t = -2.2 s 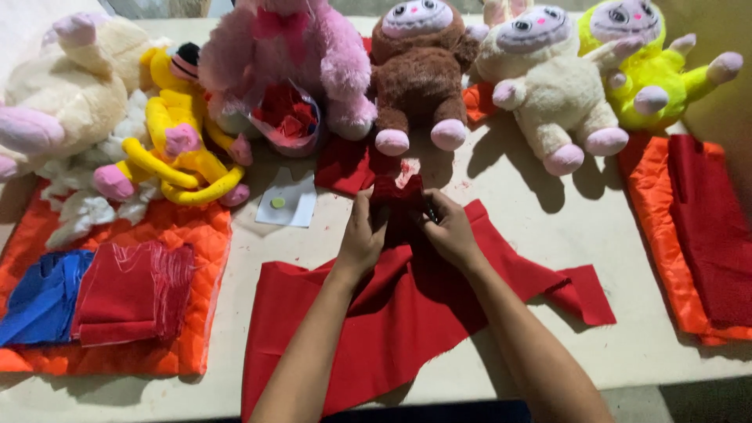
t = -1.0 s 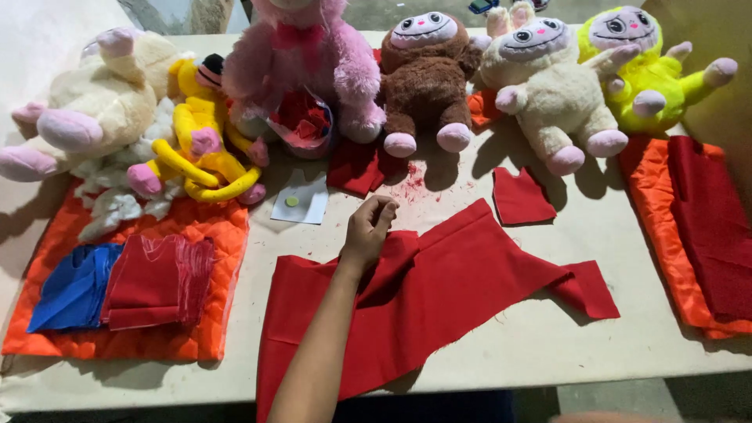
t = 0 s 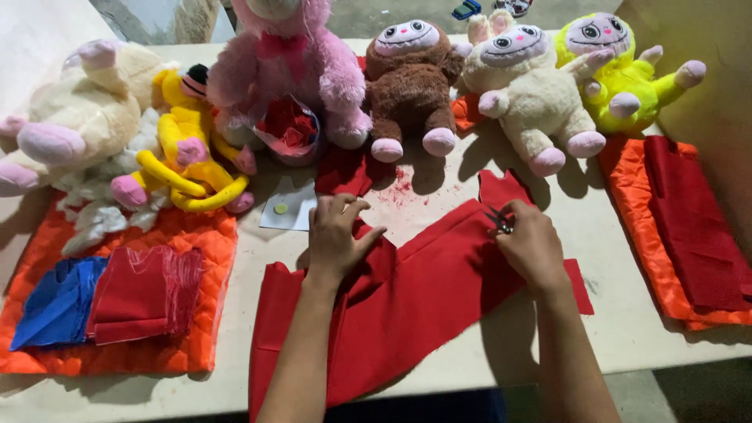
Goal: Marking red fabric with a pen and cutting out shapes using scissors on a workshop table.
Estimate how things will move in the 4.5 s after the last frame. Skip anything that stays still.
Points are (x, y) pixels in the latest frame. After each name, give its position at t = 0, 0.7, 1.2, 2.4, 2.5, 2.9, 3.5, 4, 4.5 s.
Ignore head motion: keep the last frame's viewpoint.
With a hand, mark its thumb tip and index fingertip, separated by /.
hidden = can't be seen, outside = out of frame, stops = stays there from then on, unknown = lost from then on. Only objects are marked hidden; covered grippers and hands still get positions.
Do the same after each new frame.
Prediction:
large red fabric sheet: (385, 300) (375, 311) (348, 327) (357, 315) stops
thread snips: (499, 220) hidden hidden hidden hidden (519, 187) (461, 197) (458, 202) (463, 179)
white paper pattern template: (289, 206) (289, 206) (289, 206) (289, 206) (289, 206) (289, 206) (289, 206) (306, 209) (345, 205)
left hand: (384, 228)/(366, 208) (401, 309)/(359, 250) (365, 337)/(310, 279) (440, 280)/(417, 219) (440, 280)/(417, 218) (439, 261)/(409, 214) (381, 211)/(366, 192) (304, 211)/(267, 195) (340, 205)/(321, 201)
right hand: (499, 234)/(502, 216) (476, 184)/(470, 175) (468, 189)/(459, 184) (492, 250)/(482, 242) (507, 254)/(502, 252) (519, 211)/(521, 181) (440, 193)/(432, 194) (434, 196)/(429, 197) (448, 184)/(471, 156)

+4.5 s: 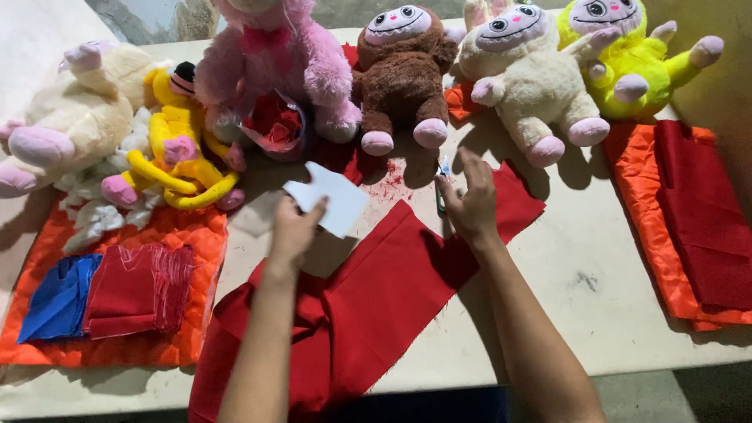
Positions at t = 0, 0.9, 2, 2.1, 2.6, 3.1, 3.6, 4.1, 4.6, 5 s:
white paper pattern template: (329, 199) (411, 246) (403, 235) stops
small yellow marking chalk: hidden hidden (425, 196) (425, 197) (428, 193) (448, 178) (442, 181) (447, 177) (444, 179) (441, 181)
left hand: (325, 199)/(309, 195) (409, 238)/(392, 232) (427, 260)/(420, 235) stops
right hand: (436, 176)/(460, 147) (402, 228)/(394, 225) (429, 192)/(424, 187) (430, 192)/(425, 187) (429, 196)/(426, 183) (452, 178)/(453, 169) (444, 183)/(446, 173) (451, 179)/(452, 170) (447, 182)/(448, 172) (444, 184)/(444, 174)

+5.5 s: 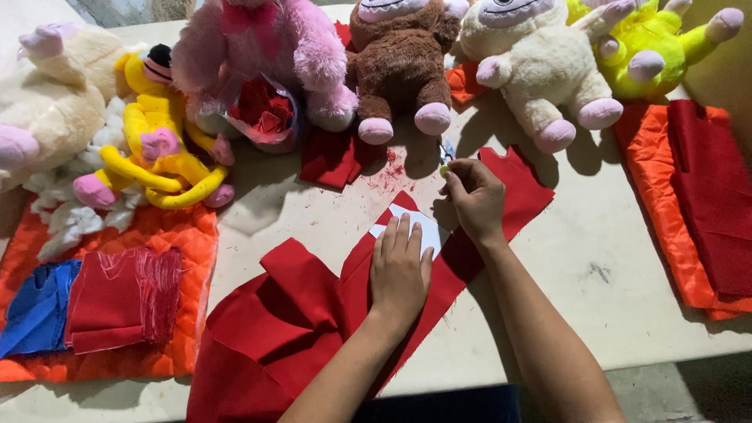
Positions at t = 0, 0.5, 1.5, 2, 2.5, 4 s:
small yellow marking chalk: (444, 170) (447, 168) (435, 192) (427, 213) (422, 211) hidden
left hand: (431, 251)/(419, 228) (430, 250)/(419, 228) (430, 250)/(422, 228) (430, 249)/(424, 224) (431, 249)/(423, 226) (420, 264)/(417, 258)
right hand: (448, 173)/(449, 163) (452, 172)/(453, 160) (439, 196)/(434, 183) (431, 212)/(427, 205) (425, 211)/(420, 202) (409, 206)/(406, 199)

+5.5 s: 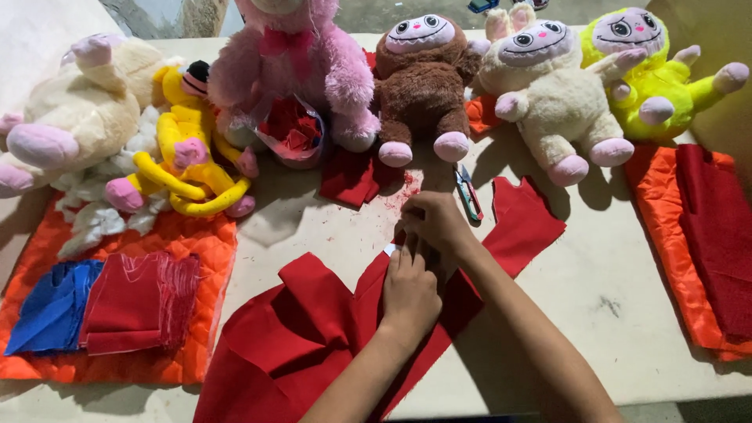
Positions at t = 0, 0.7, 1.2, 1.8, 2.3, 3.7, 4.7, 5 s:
left hand: (425, 289)/(424, 282) (429, 289)/(421, 272) (443, 283)/(434, 261) (440, 274)/(430, 248) (441, 280)/(435, 262) (439, 283)/(432, 265) (439, 282)/(433, 260) (438, 273)/(432, 253)
right hand: (405, 222)/(402, 215) (415, 231)/(413, 226) (410, 234)/(407, 233) (399, 211)/(396, 211) (408, 225)/(409, 238) (408, 239)/(414, 250) (399, 243)/(403, 240) (408, 237)/(411, 239)

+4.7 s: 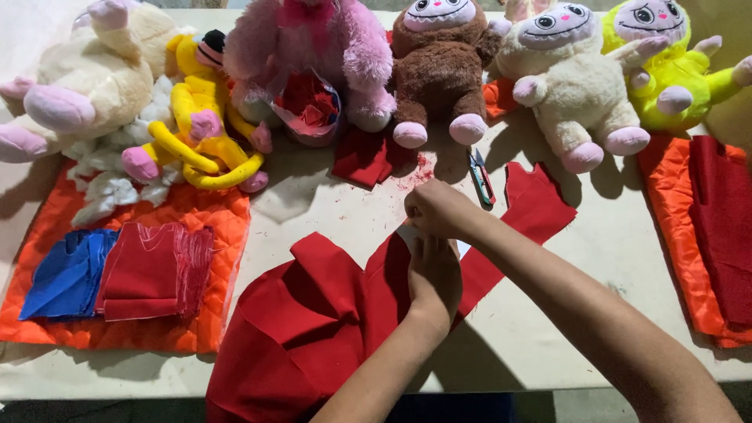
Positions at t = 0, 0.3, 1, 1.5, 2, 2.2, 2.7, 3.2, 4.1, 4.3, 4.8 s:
left hand: (452, 263)/(446, 242) (451, 254)/(446, 234) (452, 261)/(447, 238) (454, 265)/(447, 248) (440, 250)/(446, 232) (435, 261)/(443, 232) (429, 234)/(440, 232) (431, 232)/(439, 236) (429, 227)/(435, 233) (435, 224)/(438, 228) (432, 230)/(435, 233)
right hand: (412, 224)/(416, 221) (421, 218)/(424, 221) (420, 215)/(420, 213) (402, 214)/(398, 214) (495, 219)/(488, 213) (492, 235)/(488, 238) (483, 237)/(482, 244) (463, 256)/(472, 267) (471, 269)/(466, 265) (458, 296)/(449, 278) (445, 285)/(444, 281)

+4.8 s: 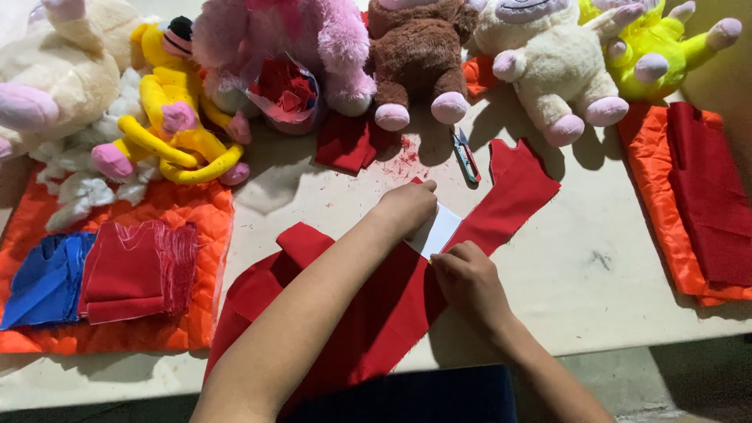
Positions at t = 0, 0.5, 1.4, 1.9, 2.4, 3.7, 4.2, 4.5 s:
white paper pattern template: (431, 226) (431, 226) (431, 226) (431, 226) (431, 226) (369, 163) (393, 180) (392, 169)
small yellow marking chalk: hidden hidden hidden hidden hidden (464, 150) (409, 187) (402, 183)
left hand: (421, 212)/(424, 216) (414, 216)/(425, 218) (423, 221)/(426, 213) (419, 216)/(427, 215) (421, 220)/(427, 213) (362, 197)/(355, 158) (383, 204)/(378, 174) (390, 201)/(378, 173)
right hand: (436, 266)/(436, 263) (423, 256)/(422, 254) (399, 230)/(401, 236) (389, 230)/(397, 241) (385, 264)/(392, 266) (470, 154)/(470, 149) (413, 186)/(412, 178) (402, 184)/(408, 183)

